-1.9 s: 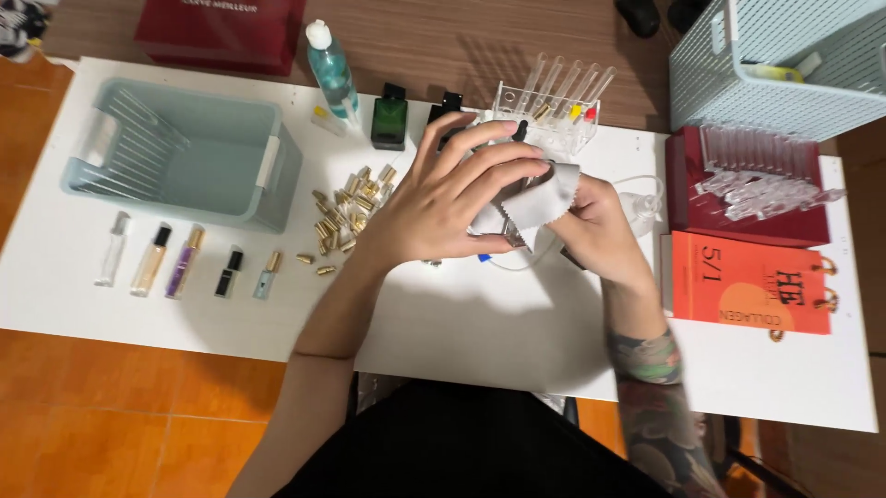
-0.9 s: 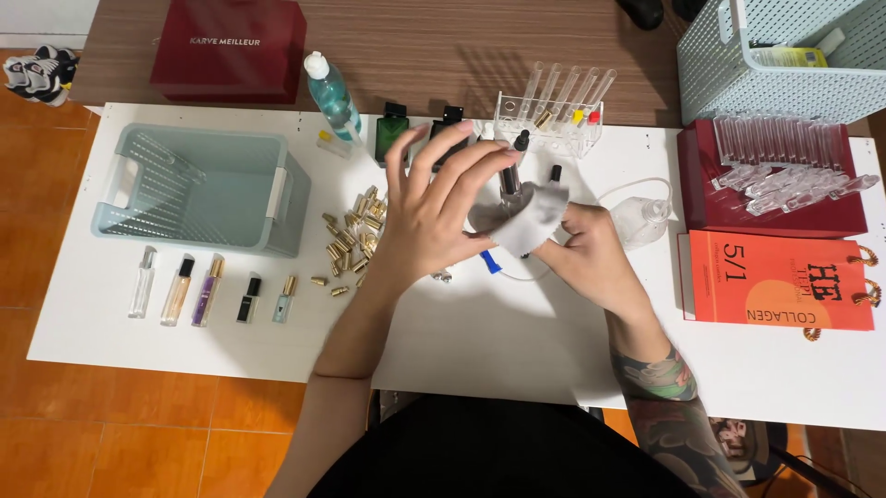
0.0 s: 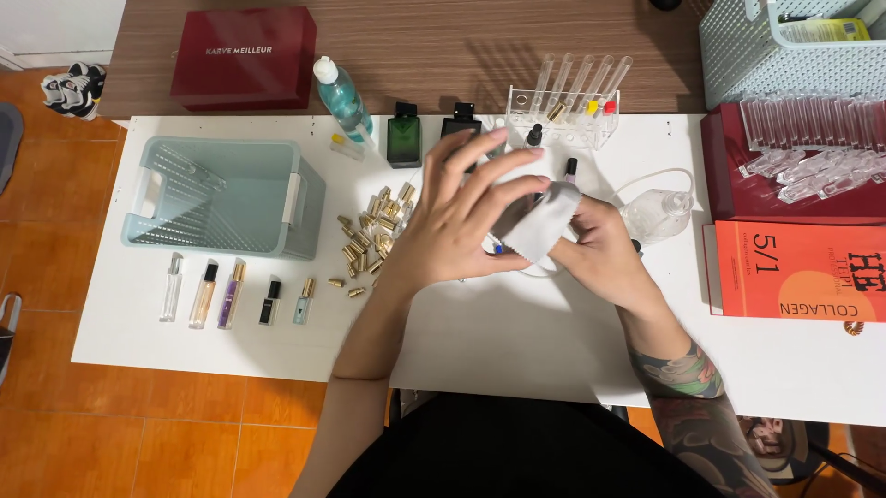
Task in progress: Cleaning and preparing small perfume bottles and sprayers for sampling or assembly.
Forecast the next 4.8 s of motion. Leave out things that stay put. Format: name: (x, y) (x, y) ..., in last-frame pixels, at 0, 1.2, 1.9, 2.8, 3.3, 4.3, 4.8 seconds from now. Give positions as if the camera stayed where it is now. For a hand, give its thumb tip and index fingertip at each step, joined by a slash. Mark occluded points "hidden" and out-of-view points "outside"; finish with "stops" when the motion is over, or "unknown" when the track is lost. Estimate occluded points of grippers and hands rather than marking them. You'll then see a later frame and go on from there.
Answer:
small clear glass perfume bottle: (526, 210) (533, 211) (525, 205) (523, 235) (525, 235) hidden hidden
left hand: (532, 254)/(536, 182) (533, 261)/(540, 184) (520, 267)/(530, 184) (529, 273)/(536, 191) (532, 271)/(539, 185) (535, 260)/(530, 180) (539, 257)/(533, 177)
right hand: (533, 238)/(530, 212) (541, 235)/(536, 217) (536, 241)/(530, 228) (541, 233)/(533, 224) (541, 220)/(530, 212) stops

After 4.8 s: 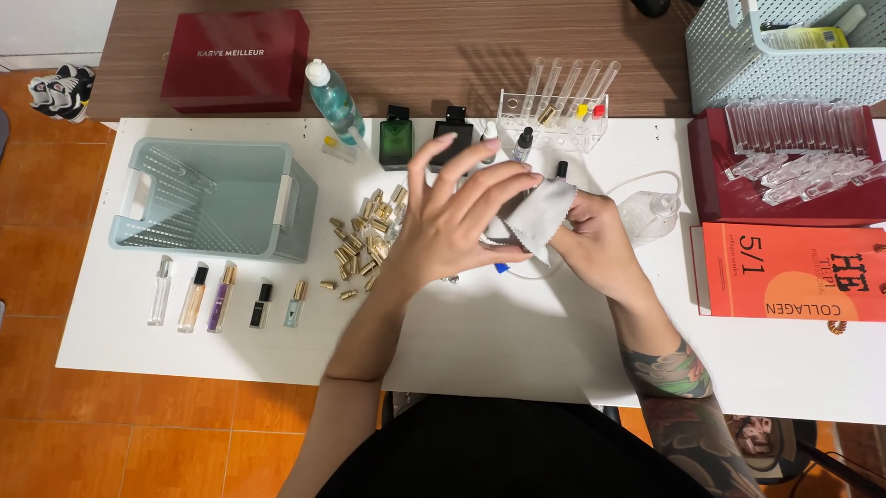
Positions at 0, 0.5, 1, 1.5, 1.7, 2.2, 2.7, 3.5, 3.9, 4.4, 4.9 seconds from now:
small clear glass perfume bottle: hidden (521, 202) (507, 186) (516, 193) (521, 194) (514, 188) (525, 197) (526, 195) (522, 184) (512, 178) (521, 179)
left hand: (535, 255)/(529, 176) (532, 238)/(519, 171) (532, 230)/(503, 155) (528, 242)/(513, 162) (532, 248)/(517, 163) (536, 244)/(507, 154) (521, 247)/(533, 173) (535, 251)/(530, 170) (537, 235)/(515, 156) (535, 215)/(499, 143) (531, 230)/(523, 149)
right hand: (533, 222)/(526, 209) (531, 235)/(526, 219) (530, 244)/(524, 227) (531, 242)/(525, 227) (535, 234)/(529, 225) (536, 236)/(525, 230) (533, 221)/(525, 212) (538, 224)/(531, 218) (532, 225)/(526, 216) (530, 231)/(522, 221) (533, 221)/(530, 205)

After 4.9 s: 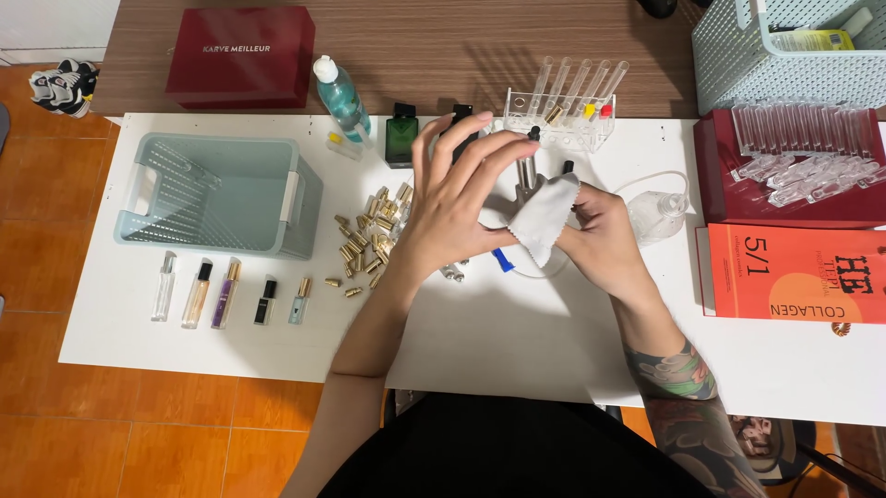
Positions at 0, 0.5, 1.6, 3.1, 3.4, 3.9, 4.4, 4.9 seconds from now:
small clear glass perfume bottle: (526, 180) hidden (593, 243) hidden (152, 192) (240, 176) stops
light grey cleaning cloth: (543, 217) (549, 229) (633, 257) (658, 302) (642, 302) (741, 271) (761, 254) (761, 254)
left hand: (536, 230)/(530, 149) (537, 267)/(555, 182) (593, 277)/(611, 204) unknown
right hand: (538, 222)/(534, 205) (551, 229)/(542, 220) (611, 240)/(600, 234) (712, 293)/(709, 282) (718, 295)/(708, 278) (773, 283)/(755, 288) (792, 288)/(807, 275) (526, 247)/(528, 226)

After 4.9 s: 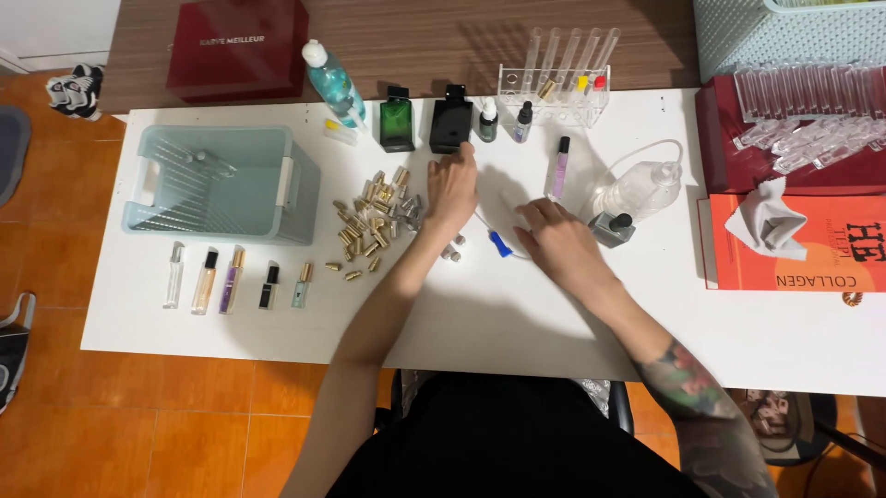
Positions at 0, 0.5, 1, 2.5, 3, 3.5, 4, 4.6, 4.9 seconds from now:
plastic syringe: (525, 205) (533, 197) (617, 180) (581, 207) (577, 209) (566, 220) (602, 215) (717, 189) (728, 187)
thin clear tube with blue connector: (498, 243) (505, 237) (481, 230) (483, 223) (491, 224) (496, 206) (469, 207) (525, 170) (527, 172)
left hand: (461, 183)/(464, 155) (491, 160)/(490, 156) (506, 181)/(515, 160) (503, 187)/(507, 169) (500, 184)/(506, 171) (483, 184)/(498, 186) (498, 191)/(499, 172) (510, 170)/(522, 188) (519, 182)/(533, 182)
right hand: (520, 234)/(521, 212) (527, 210)/(533, 192) (597, 192)/(624, 164) (551, 209)/(559, 180) (549, 212)/(554, 185) (539, 225)/(543, 199) (575, 223)/(584, 196) (685, 185)/(701, 169) (695, 181)/(710, 166)

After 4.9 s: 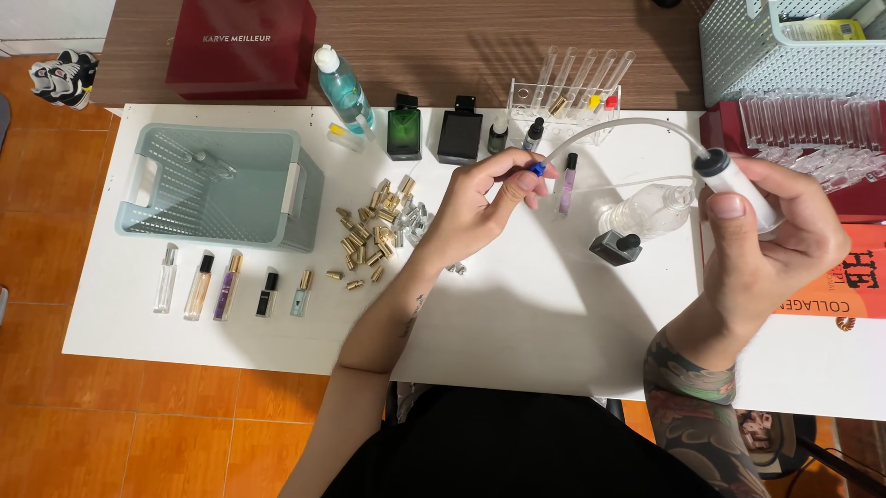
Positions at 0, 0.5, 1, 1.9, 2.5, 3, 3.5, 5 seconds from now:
plastic syringe: (738, 191) (739, 189) (578, 200) (552, 187) (544, 215) (557, 224) (552, 220) (554, 208)
thin clear tube with blue connector: (536, 169) (545, 154) (478, 173) (493, 148) (497, 156) (493, 149) (503, 152) (507, 133)
left hand: (536, 177)/(549, 178) (552, 201)/(552, 141) (547, 177)/(584, 179) (523, 156)/(560, 173) (510, 149)/(539, 167) (527, 164)/(553, 184) (517, 155)/(546, 176) (532, 146)/(561, 169)
right hand: (720, 182)/(734, 168) (720, 186)/(738, 168) (597, 219)/(620, 177) (567, 229)/(569, 239) (563, 266)/(568, 277) (574, 281)/(576, 293) (595, 406)/(593, 394) unknown

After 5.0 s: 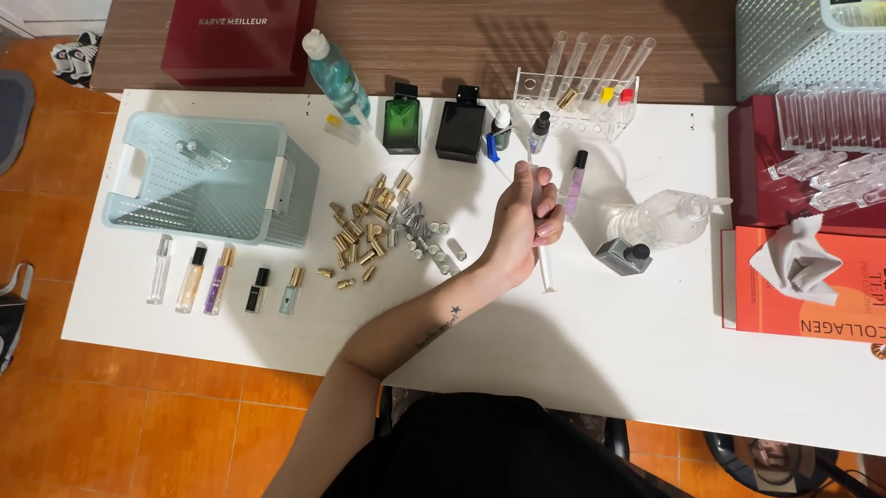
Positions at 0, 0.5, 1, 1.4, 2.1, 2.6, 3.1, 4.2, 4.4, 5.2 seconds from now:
plastic syringe: (539, 228) (538, 226) (537, 224) (539, 224) (561, 195) (545, 227) (551, 228) (756, 139) (701, 144) (712, 202)
thin clear tube with blue connector: (491, 148) (493, 147) (494, 145) (495, 145) (517, 115) (500, 153) (500, 156) (580, 216) (533, 250) (534, 241)
left hand: (517, 162)/(547, 187) (518, 161)/(548, 185) (518, 159)/(547, 184) (521, 159)/(549, 183) (543, 128)/(574, 155) (530, 163)/(558, 188) (530, 165)/(559, 188) (594, 233)/(602, 212) (561, 189)/(573, 159) (587, 231)/(588, 230)

